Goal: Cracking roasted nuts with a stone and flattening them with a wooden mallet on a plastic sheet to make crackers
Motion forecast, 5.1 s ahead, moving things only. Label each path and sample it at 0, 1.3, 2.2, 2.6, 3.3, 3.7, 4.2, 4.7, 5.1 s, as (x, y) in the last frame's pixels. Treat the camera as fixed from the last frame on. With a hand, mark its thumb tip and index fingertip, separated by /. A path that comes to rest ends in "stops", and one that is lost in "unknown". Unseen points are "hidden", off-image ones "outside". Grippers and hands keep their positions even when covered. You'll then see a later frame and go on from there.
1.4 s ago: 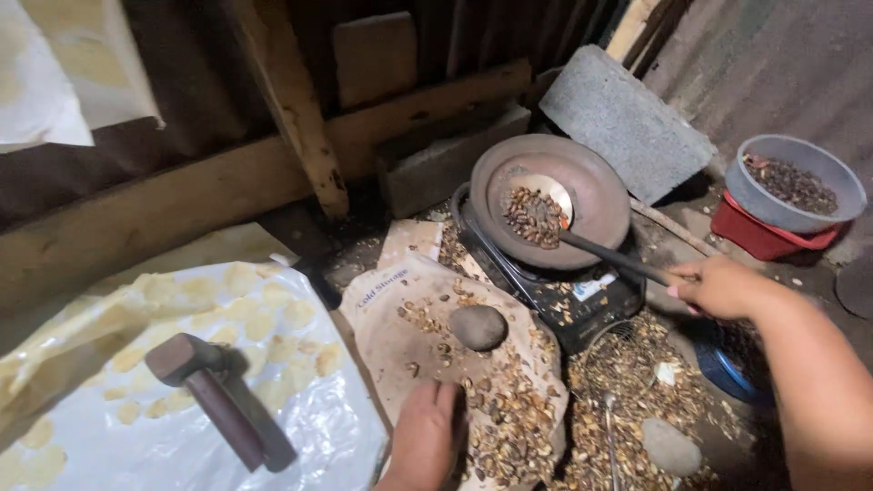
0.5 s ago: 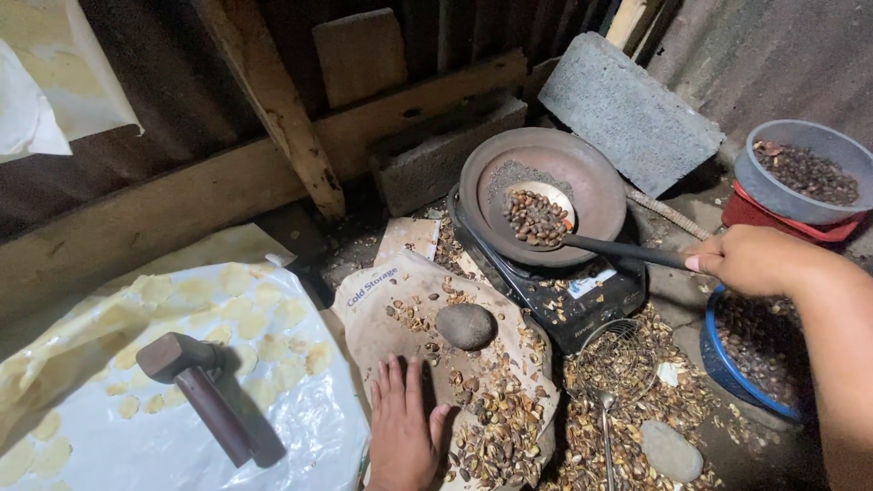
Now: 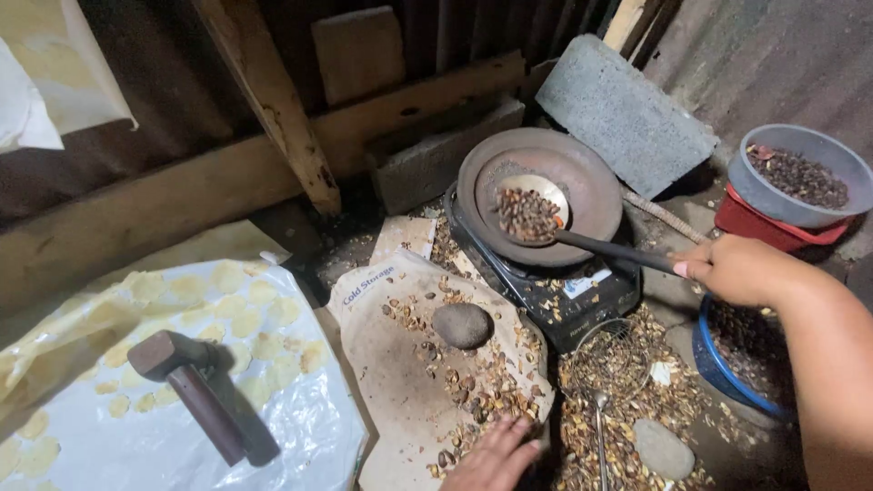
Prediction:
round dark stone: (462, 325) (462, 325) (453, 322) (511, 379) (490, 358) (470, 360) (458, 347) (451, 351) (430, 361)
handful of nuts: hidden (501, 205) (410, 371) hidden hidden hidden hidden hidden hidden
left hand: (537, 489)/(536, 444) (477, 435)/(480, 415) (396, 341)/(419, 333) (440, 382)/(439, 388) (457, 370)/(447, 369) (426, 380)/(424, 355) (428, 378)/(402, 350) (414, 381)/(413, 370) (424, 377)/(415, 360)
right hand: (686, 268)/(682, 268) (504, 203)/(512, 201) (439, 325)/(437, 289) (498, 385)/(500, 359) (485, 366)/(481, 326) (466, 367)/(467, 330) (453, 355)/(449, 318) (442, 365)/(437, 336) (427, 375)/(416, 346)

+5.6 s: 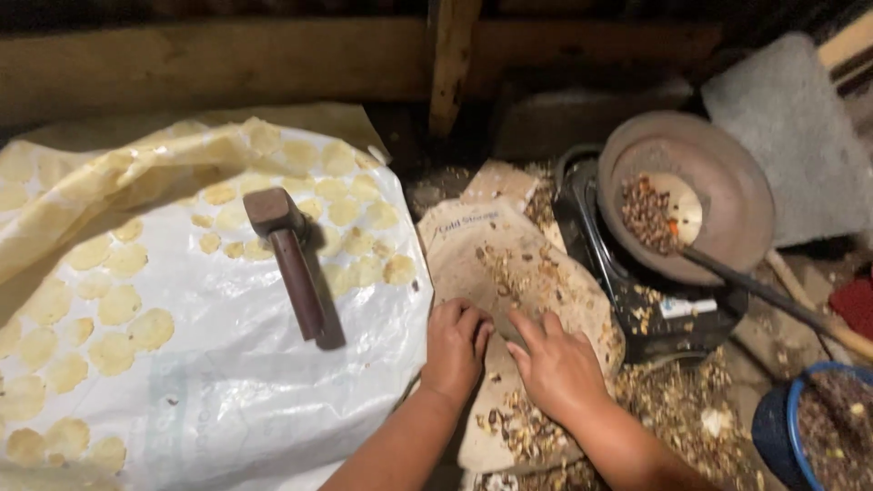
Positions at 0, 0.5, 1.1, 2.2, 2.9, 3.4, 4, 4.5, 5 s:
round dark stone: (516, 325) (500, 312) (509, 327) (512, 268) (516, 277) stops
handful of nuts: hidden hidden hidden (474, 310) hidden hidden hidden (491, 361) (503, 351)
left hand: (494, 327)/(487, 324) (466, 326)/(468, 312) (477, 321)/(473, 313) (478, 330)/(469, 307) (503, 375)/(500, 371) (507, 360)/(495, 356) (498, 327)/(500, 354) (495, 343)/(505, 332) (495, 328)/(526, 326)
right hand: (512, 349)/(510, 315) (502, 327)/(506, 294) (512, 351)/(494, 310) (516, 301)/(499, 264) (516, 331)/(513, 320) (562, 324)/(567, 313) (548, 357)/(546, 353) (547, 366)/(550, 360) (533, 360)/(518, 348)

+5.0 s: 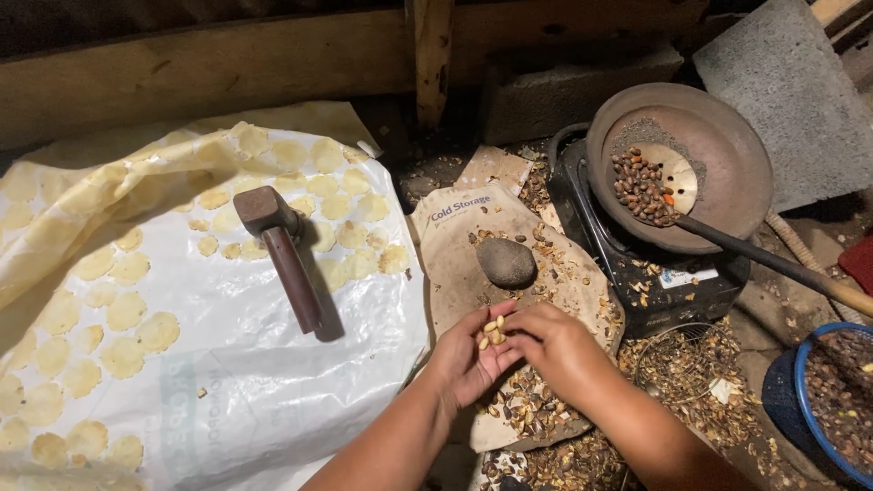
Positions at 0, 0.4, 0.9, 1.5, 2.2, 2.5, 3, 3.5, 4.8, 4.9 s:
wooden mallet: (277, 243) (277, 243) (277, 243) (272, 255) (55, 168) (114, 230) (68, 221) (108, 235) outside outside
handful of nuts: (492, 331) (502, 336) (457, 301) hidden hidden hidden hidden hidden hidden hidden
left hand: (483, 309)/(514, 305) (483, 311)/(520, 308) (456, 272)/(475, 280) (108, 290)/(115, 282) (152, 242)/(150, 238) (68, 268)/(82, 251) (115, 256)/(127, 245) (77, 284)/(76, 276) (134, 293)/(124, 269) (128, 290)/(113, 258)
right hand: (520, 337)/(504, 326) (522, 334)/(511, 326) (530, 292)/(518, 281) (239, 246)/(293, 226) (45, 194)/(109, 168) (112, 244)/(160, 225) (57, 237)/(123, 221) (115, 242)/(162, 226) outside outside

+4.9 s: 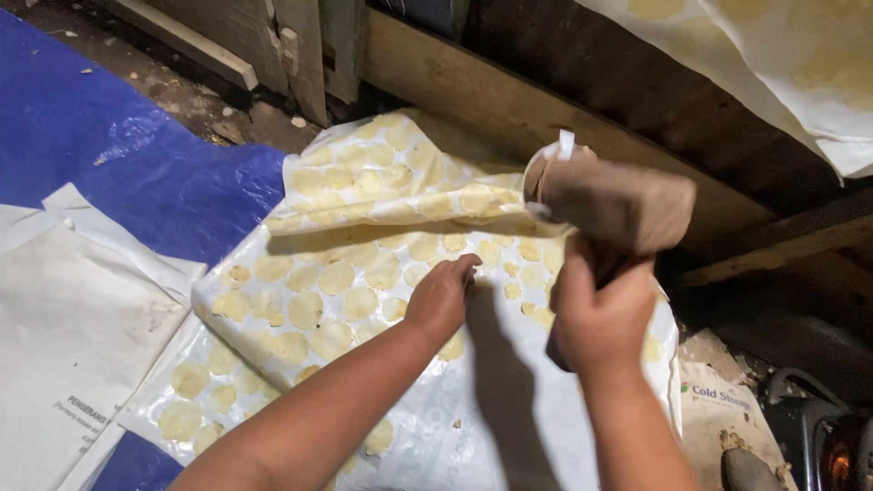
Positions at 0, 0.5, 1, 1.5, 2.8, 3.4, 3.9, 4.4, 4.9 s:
wooden mallet: (604, 245) (516, 272) (531, 357) (525, 408) (544, 397) stops
white plastic sheet with flattened crackers: (430, 321) (430, 321) (412, 310) (404, 301) (603, 373) stops
left hand: (456, 291)/(471, 264) (429, 271)/(434, 252) (430, 245)/(424, 211) (404, 155)/(439, 204) (620, 391)/(632, 335) outside outside outside outside
right hand: (575, 239)/(570, 275) (501, 273)/(522, 283) (517, 366)/(537, 355) (514, 423)/(533, 399) outside outside outside outside outside

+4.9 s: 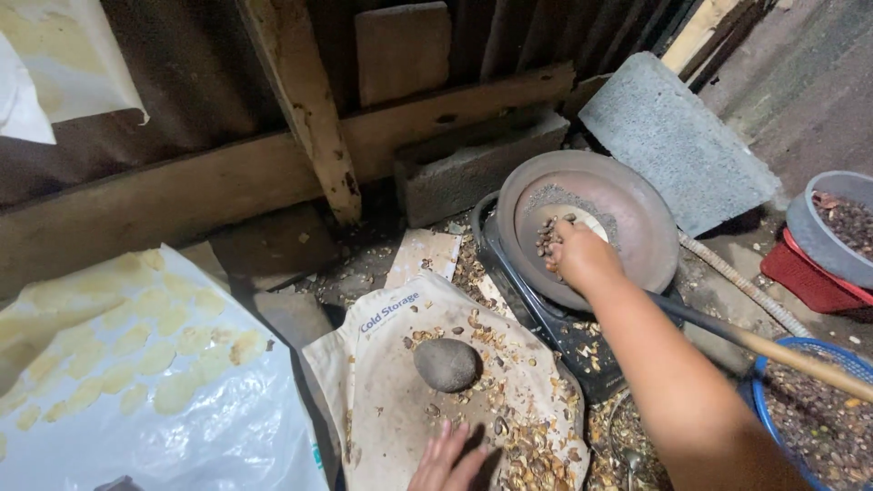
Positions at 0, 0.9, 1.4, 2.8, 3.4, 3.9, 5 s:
round dark stone: (446, 364) (492, 432) (519, 421) (483, 409) (479, 436) (466, 402) (459, 419)
handful of nuts: (552, 240) outside hidden outside outside outside outside
left hand: (492, 483)/(492, 457) (417, 454)/(433, 441) (467, 433)/(463, 427) (435, 434)/(429, 422) (458, 427)/(444, 419) (424, 434)/(420, 416) (433, 432)/(425, 421)
right hand: (555, 245)/(558, 247) (489, 471)/(459, 425) (514, 444)/(518, 393) (469, 430)/(473, 389) (481, 462)/(471, 418) (465, 423)/(458, 381) (451, 449)/(445, 402)

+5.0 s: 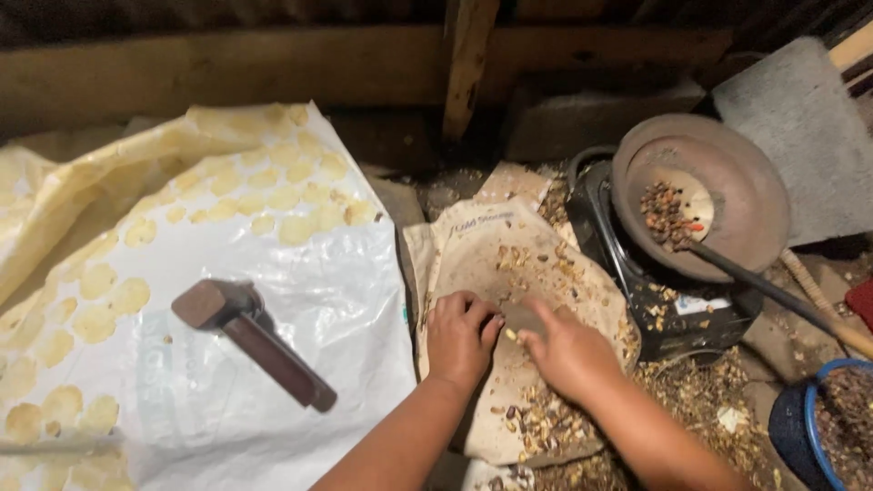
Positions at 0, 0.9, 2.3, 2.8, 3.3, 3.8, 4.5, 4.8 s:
round dark stone: (525, 322) (516, 322) (494, 296) (498, 308) (486, 295) (508, 276) (515, 269) (515, 268)
handful of nuts: (507, 333) (490, 337) stops
left hand: (499, 326)/(494, 316) (492, 323)/(486, 315) (466, 319)/(467, 310) (470, 313)/(467, 306) (469, 320)/(454, 301) (469, 315)/(449, 284) (441, 302)/(453, 295) (491, 404)/(502, 392)
right hand: (521, 337)/(523, 301) (517, 337)/(509, 304) (493, 314)/(495, 281) (496, 332)/(494, 299) (489, 313)/(484, 276) (509, 291)/(510, 257) (543, 307)/(530, 278) (552, 356)/(552, 350)

